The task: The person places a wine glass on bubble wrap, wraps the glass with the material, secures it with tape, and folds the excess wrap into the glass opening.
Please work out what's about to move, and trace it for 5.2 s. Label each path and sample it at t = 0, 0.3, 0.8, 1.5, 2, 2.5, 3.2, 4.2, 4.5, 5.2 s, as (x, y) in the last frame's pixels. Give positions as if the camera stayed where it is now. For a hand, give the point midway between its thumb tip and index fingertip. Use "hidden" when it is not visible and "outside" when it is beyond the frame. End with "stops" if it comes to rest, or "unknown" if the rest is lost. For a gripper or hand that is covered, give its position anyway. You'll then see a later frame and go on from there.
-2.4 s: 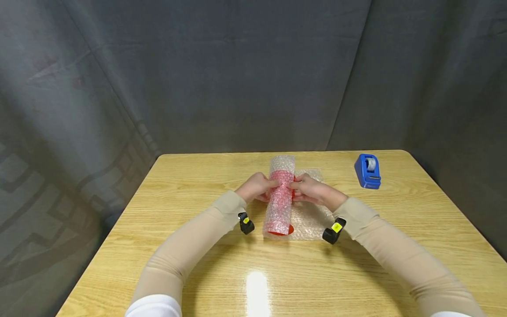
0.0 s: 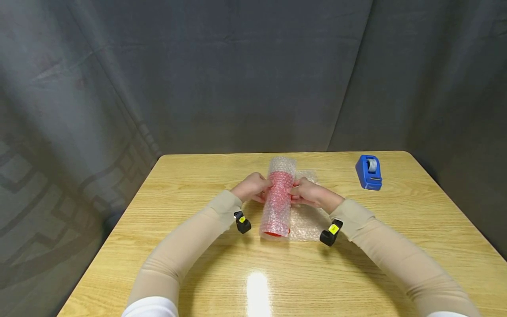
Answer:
right hand: (289, 192) (291, 193) (294, 195) (299, 188) (295, 191) (289, 189) (289, 191) (290, 192) stops

